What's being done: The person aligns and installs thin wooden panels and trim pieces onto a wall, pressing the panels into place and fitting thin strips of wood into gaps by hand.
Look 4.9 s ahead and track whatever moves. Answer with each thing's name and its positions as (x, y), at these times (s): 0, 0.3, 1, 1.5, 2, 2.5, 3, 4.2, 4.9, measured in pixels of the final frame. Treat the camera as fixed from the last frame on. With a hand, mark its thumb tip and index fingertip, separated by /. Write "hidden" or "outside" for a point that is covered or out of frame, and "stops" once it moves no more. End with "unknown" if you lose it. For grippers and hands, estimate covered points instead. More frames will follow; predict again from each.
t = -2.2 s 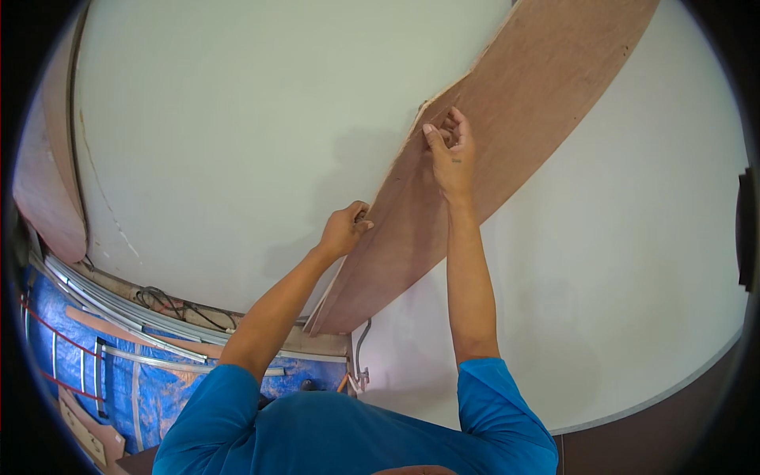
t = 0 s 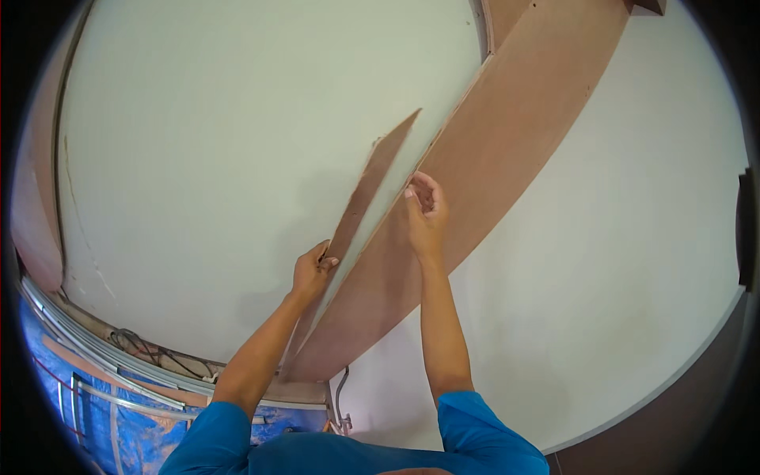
tapered brown plywood strip with white patches: (341, 241) (348, 243) (352, 246) (356, 240) (356, 244) (355, 245) (354, 241) (384, 196) (384, 196)
left hand: (336, 259)/(335, 243) (340, 258)/(338, 245) (345, 255)/(339, 246) (346, 258)/(339, 250) (346, 259)/(340, 251) (345, 258)/(342, 250) (342, 261)/(337, 253) (376, 202)/(368, 196) (376, 202)/(366, 200)
right hand: (407, 190)/(417, 174) (418, 216)/(424, 202) (404, 246)/(405, 238) (404, 255)/(404, 247) (400, 252)/(400, 244) (401, 258)/(402, 250) (401, 262)/(401, 255) (417, 266)/(416, 258) (416, 270)/(415, 263)

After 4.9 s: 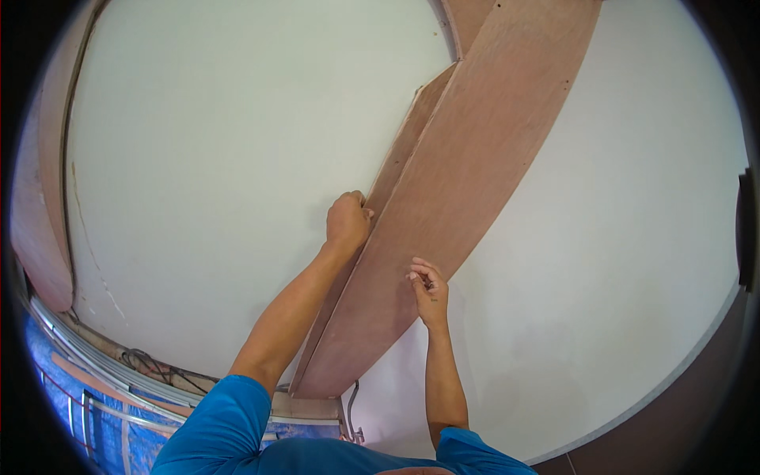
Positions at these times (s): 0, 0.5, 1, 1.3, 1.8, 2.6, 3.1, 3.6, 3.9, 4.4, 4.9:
tapered brown plywood strip with white patches: (376, 204) (376, 203) (375, 202) (373, 201) (366, 212) (360, 225) (357, 232) (358, 236) (352, 231) (327, 204) (285, 222)
left hand: (369, 210)/(360, 209) (368, 210)/(360, 208) (368, 210)/(359, 206) (365, 213)/(357, 207) (357, 222)/(350, 219) unknown
right hand: (413, 274)/(412, 268) (413, 278)/(412, 272) (415, 280)/(415, 274) (419, 280)/(418, 274) (412, 284)/(411, 279) (400, 287)/(399, 282) (401, 289)/(399, 284) (402, 297)/(401, 293) (400, 303)/(399, 299) (348, 370)/(346, 363) (275, 310)/(271, 285)

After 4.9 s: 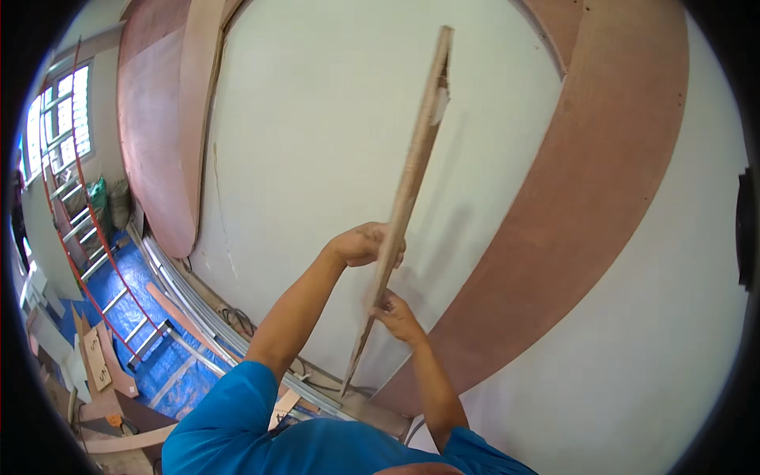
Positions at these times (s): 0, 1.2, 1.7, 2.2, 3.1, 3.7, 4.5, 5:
tapered brown plywood strip with white patches: (394, 235) (381, 214) (366, 208) (291, 184) (217, 165) (212, 168) (204, 197) (207, 185)
left hand: (388, 254)/(400, 247) (399, 235)/(382, 192) (381, 235)/(364, 195) (304, 202)/(287, 173) (222, 167)/(210, 154) (216, 165)/(207, 154) (213, 147)/(209, 145) (209, 150)/(208, 146)
right hand: (367, 310)/(372, 289) (378, 318)/(384, 291) (416, 295)/(413, 281) (405, 230)/(406, 215) (423, 189)/(418, 184) (429, 186)/(428, 181) (438, 185)/(435, 183) (437, 186)/(435, 182)

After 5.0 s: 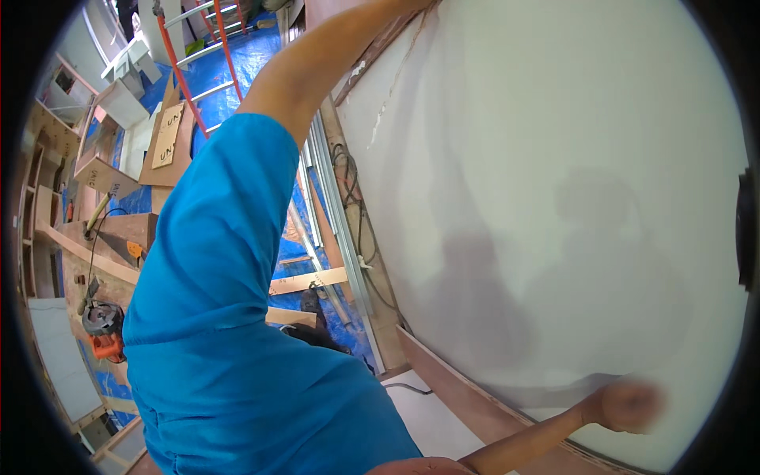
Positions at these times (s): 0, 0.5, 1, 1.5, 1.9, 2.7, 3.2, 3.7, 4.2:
tapered brown plywood strip with white patches: (401, 24) outside outside outside outside outside (583, 50) (695, 368) (607, 408)
left hand: outside outside outside outside outside (431, 7)/outside (597, 82)/(597, 23) unknown

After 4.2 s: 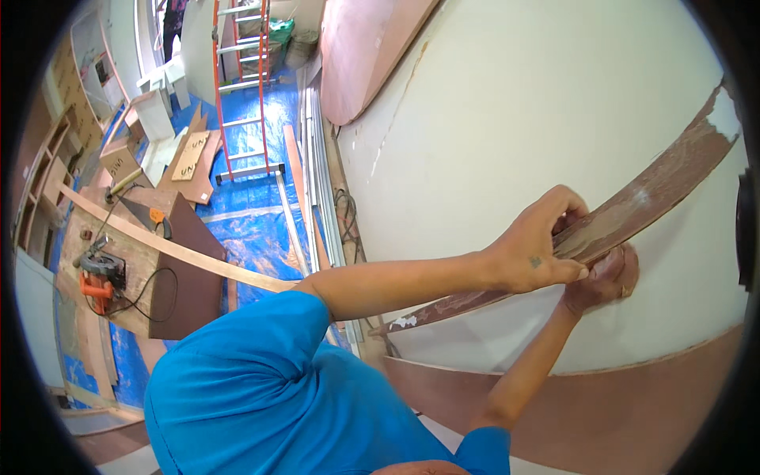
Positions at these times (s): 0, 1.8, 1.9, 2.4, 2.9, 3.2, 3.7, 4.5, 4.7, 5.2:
tapered brown plywood strip with white patches: (576, 246) outside outside outside (533, 471) (521, 466) (519, 465) (519, 472) (516, 467) (492, 449)
left hand: (579, 275)/(581, 221) (409, 412)/(429, 399) (408, 409)/(421, 397) (389, 392)/(399, 381) (374, 382)/(386, 371) (369, 385)/(381, 372) (363, 381)/(377, 369) (364, 385)/(372, 369) (362, 383)/(372, 369) (351, 382)/(360, 367)
right hand: (604, 240)/(616, 244) outside outside outside (577, 474)/outside (574, 471)/outside outside outside outside (555, 471)/outside

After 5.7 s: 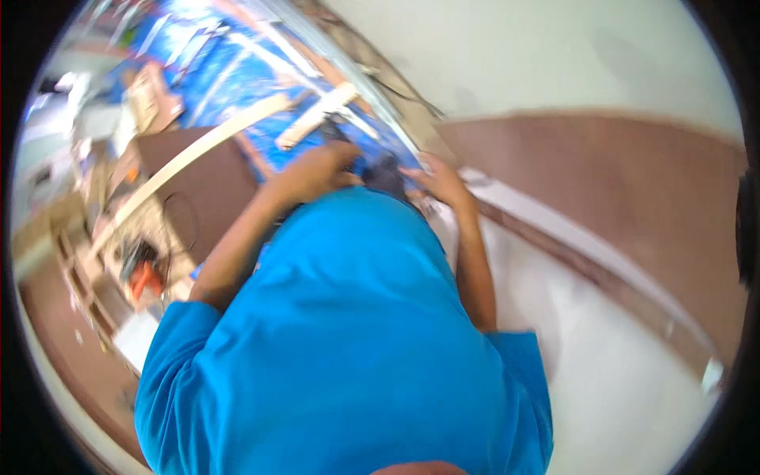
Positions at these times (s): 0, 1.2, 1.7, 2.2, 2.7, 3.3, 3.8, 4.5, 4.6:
tapered brown plywood strip with white patches: (600, 278) (488, 139) outside hidden hidden hidden hidden hidden hidden
long pale curved wood strip: (184, 160) (184, 160) (184, 160) (184, 160) (174, 205) (202, 231) (196, 229) hidden hidden
left hand: (354, 184)/(361, 158) (314, 182)/(309, 160) (267, 134)/(263, 118) (311, 125)/(312, 98) (308, 145)/(313, 141) (321, 214)/(327, 204) (301, 179)/(302, 172) (176, 63)/(177, 65) (168, 33)/(169, 31)
right hand: (413, 174)/(418, 158) (448, 154)/(483, 99) outside unknown

